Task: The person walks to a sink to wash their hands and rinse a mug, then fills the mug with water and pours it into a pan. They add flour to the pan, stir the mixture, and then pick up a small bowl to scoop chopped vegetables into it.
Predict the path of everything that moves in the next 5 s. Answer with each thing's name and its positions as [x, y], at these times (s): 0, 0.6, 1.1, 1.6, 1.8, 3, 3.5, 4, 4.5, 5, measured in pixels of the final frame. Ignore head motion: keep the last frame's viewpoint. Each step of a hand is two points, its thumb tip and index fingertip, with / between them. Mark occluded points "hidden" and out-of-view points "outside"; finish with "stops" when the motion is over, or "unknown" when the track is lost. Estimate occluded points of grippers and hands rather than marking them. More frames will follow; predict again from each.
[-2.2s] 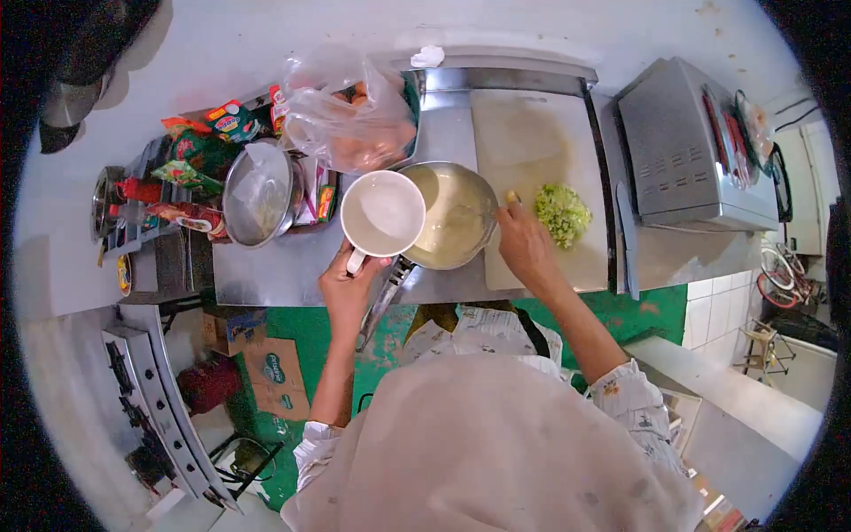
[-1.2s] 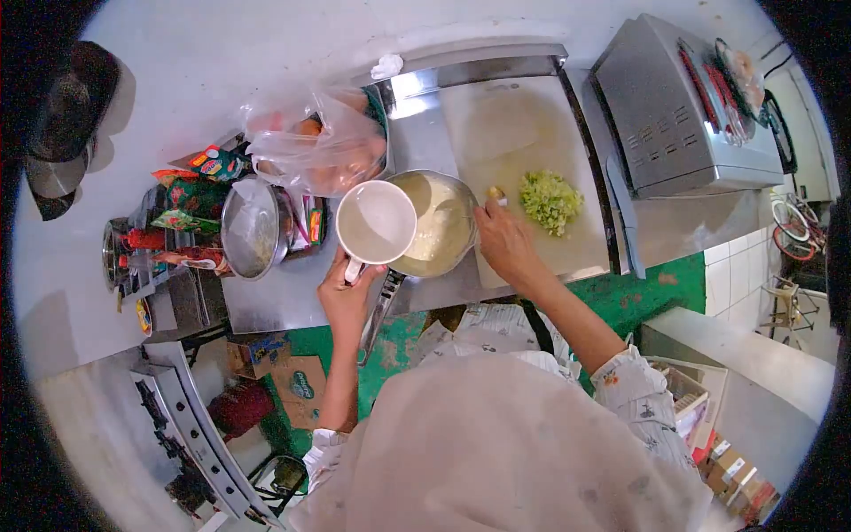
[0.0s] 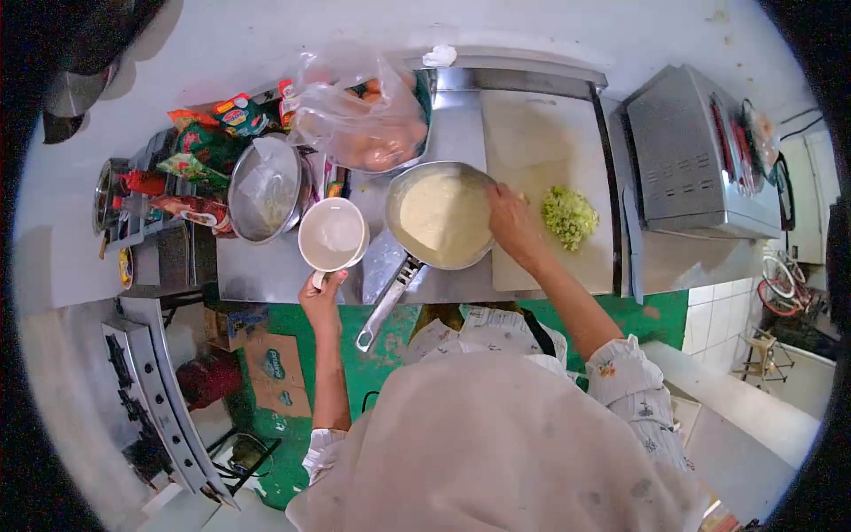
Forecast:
metal stirring spoon: [479, 184] [469, 226] [453, 223] [453, 224] [475, 184] [466, 231] [451, 229] [446, 219] [444, 216] [449, 179]
left hand: [343, 267]/[336, 264] [345, 268]/[340, 266] [337, 299]/[338, 298] [403, 304]/[411, 307] [407, 305]/[416, 314] [417, 306]/[427, 311] [419, 307]/[430, 310] stops
right hand: [498, 203]/[491, 190] [502, 218]/[489, 208] [479, 222]/[468, 214] [477, 219]/[463, 209] [503, 192]/[489, 179] [489, 217]/[482, 212] [481, 214]/[472, 209] [474, 207]/[465, 206] [469, 204]/[464, 202] [481, 185]/[464, 176]

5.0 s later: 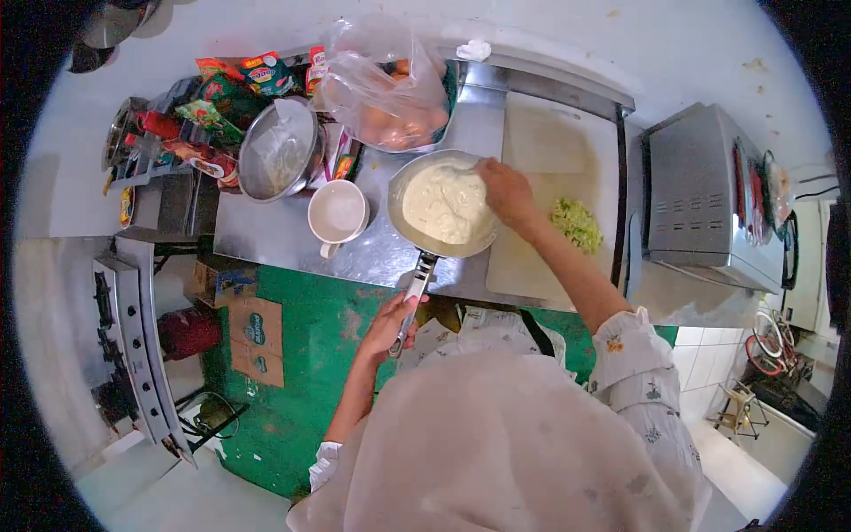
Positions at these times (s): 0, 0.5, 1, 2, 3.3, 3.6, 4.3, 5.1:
metal stirring spoon: [461, 170] [440, 208] [472, 167] [453, 190] [468, 172] [456, 207] [495, 204] [445, 218]
left hand: [415, 294]/[424, 297] [414, 293]/[424, 296] [415, 293]/[423, 296] [413, 292]/[424, 295] [411, 293]/[422, 296] [411, 293]/[421, 295] [408, 294]/[419, 296] [399, 287]/[407, 297]
right hand: [492, 182]/[477, 170] [477, 197]/[461, 189] [497, 185]/[483, 171] [491, 198]/[485, 186] [493, 190]/[486, 180] [490, 204]/[482, 197] [513, 206]/[506, 197] [488, 213]/[468, 202]

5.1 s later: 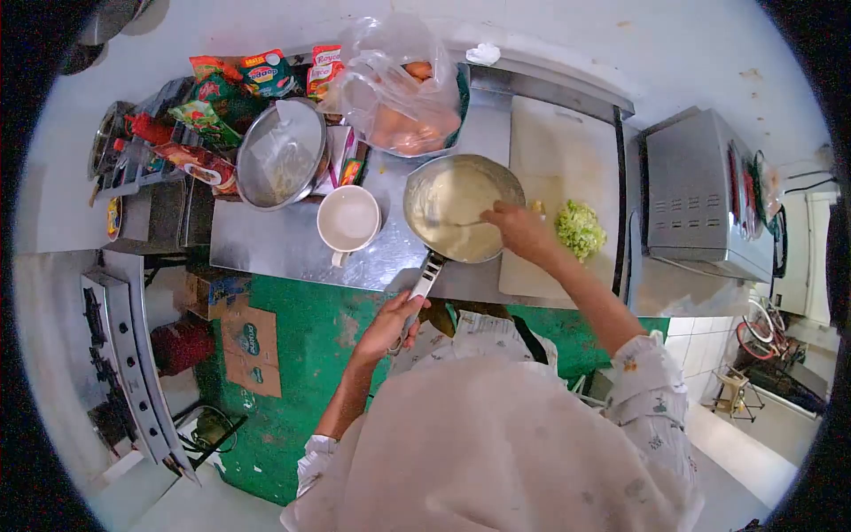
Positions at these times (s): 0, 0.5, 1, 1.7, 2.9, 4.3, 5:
metal stirring spoon: [463, 223] [496, 179] [478, 208] [509, 195] [499, 180] [467, 232] [481, 228]
left hand: [420, 294]/[427, 304] [418, 292]/[423, 301] [415, 290]/[421, 299] [414, 288]/[421, 299] [411, 286]/[416, 293] stops
right hand: [505, 217]/[484, 207] [516, 202]/[507, 185] [501, 216]/[483, 203] [538, 216]/[527, 199] [518, 209]/[509, 187] [513, 241]/[493, 226] [512, 224]/[500, 211]

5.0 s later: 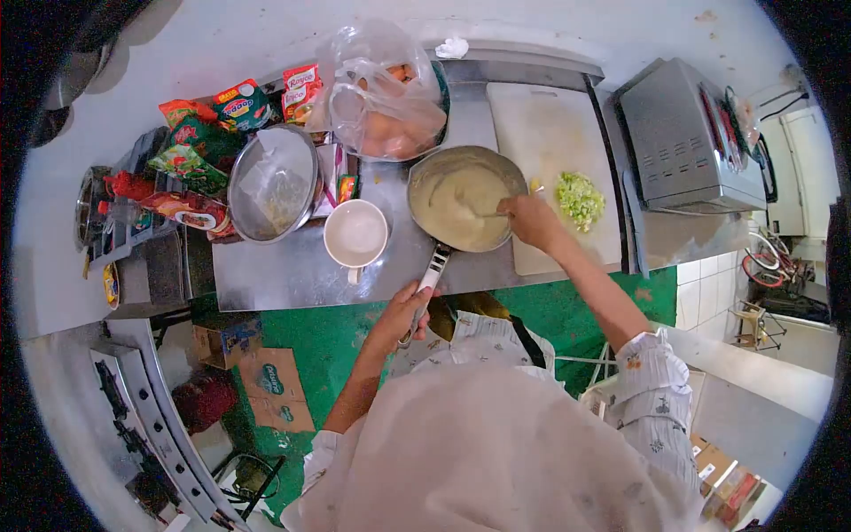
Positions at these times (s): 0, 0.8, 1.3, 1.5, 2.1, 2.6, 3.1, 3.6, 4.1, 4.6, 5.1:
metal saucepan of batter: [467, 199] [466, 201] [463, 198] [469, 197] [534, 243] [587, 484] outside outside [511, 511] [498, 503] [500, 507]
metal stirring spoon: [487, 215] [497, 214] [489, 225] [495, 227] [529, 279] [542, 466] outside outside [494, 499] [485, 493] hidden
left hand: [431, 285]/[438, 290] [430, 285]/[437, 291] [468, 298]/[470, 305] [484, 291]/[480, 295] [489, 353]/[475, 348] [472, 483]/[475, 476] outside outside [490, 492]/[491, 491] [484, 482]/[485, 481] [493, 487]/[491, 485]
right hand: [516, 206]/[502, 196] [526, 208]/[519, 206] [498, 237]/[502, 230] [504, 241]/[509, 227] [566, 343]/[567, 335] [472, 479]/[475, 475] outside outside [456, 498]/[463, 504] outside [474, 530]/outside

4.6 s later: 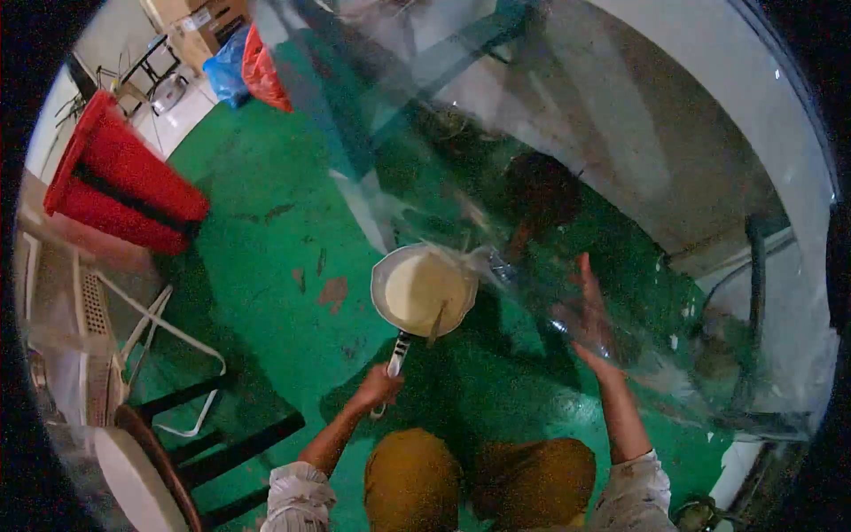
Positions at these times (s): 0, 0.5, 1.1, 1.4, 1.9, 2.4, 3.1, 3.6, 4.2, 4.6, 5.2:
metal saucepan of batter: [424, 290] [470, 211] [463, 208] [466, 207] [455, 190] [455, 190] hidden hidden hidden hidden hidden
left hand: [399, 378]/[393, 377] [437, 275]/[436, 281] [432, 266]/[430, 266] [421, 258]/[425, 240] [360, 429]/[354, 422] outside unknown
right hand: [557, 307]/[586, 255] [543, 331]/[566, 277] [509, 398]/[499, 371] [512, 400]/[502, 381] [532, 393]/[530, 381] [530, 394]/[526, 386] unknown

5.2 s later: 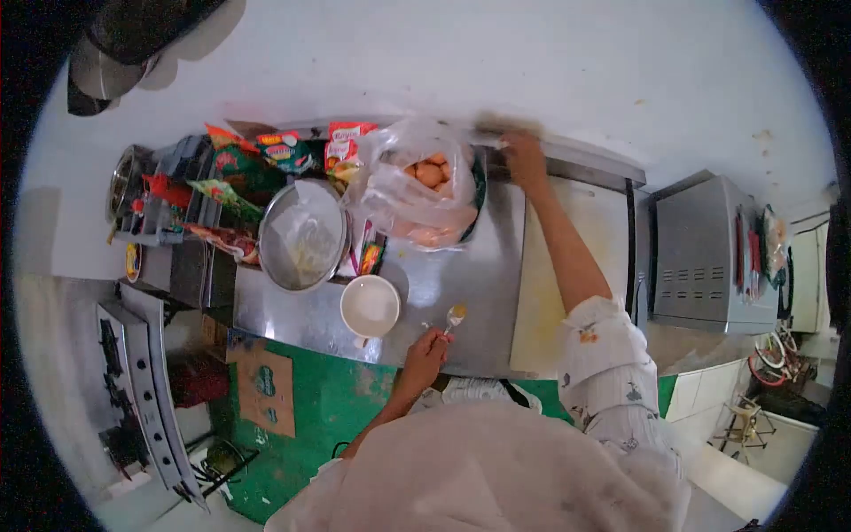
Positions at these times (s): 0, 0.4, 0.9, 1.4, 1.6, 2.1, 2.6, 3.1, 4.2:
small spoon with yellow residue: [451, 326] [419, 363] [368, 383] [348, 378] [346, 395] [329, 410] [278, 401] [310, 405] outside
crumpled white tissue: [503, 142] [479, 203] [446, 284] [415, 356] [427, 300] [357, 394] [332, 358] [335, 400] outside
left hand: [443, 336]/[447, 339] [416, 377]/[423, 381] [371, 394]/[380, 395] [354, 390]/[361, 388] [353, 407]/[360, 406] [331, 421]/[339, 420] [278, 412]/[287, 413] [302, 415]/[309, 413] outside
right hand: [507, 147]/[505, 134] [490, 243]/[490, 234] [502, 198]/[504, 192] [420, 364]/[410, 357] [430, 304]/[423, 298] [370, 392]/[364, 390] [343, 361]/[340, 358] [344, 406]/[342, 398] outside

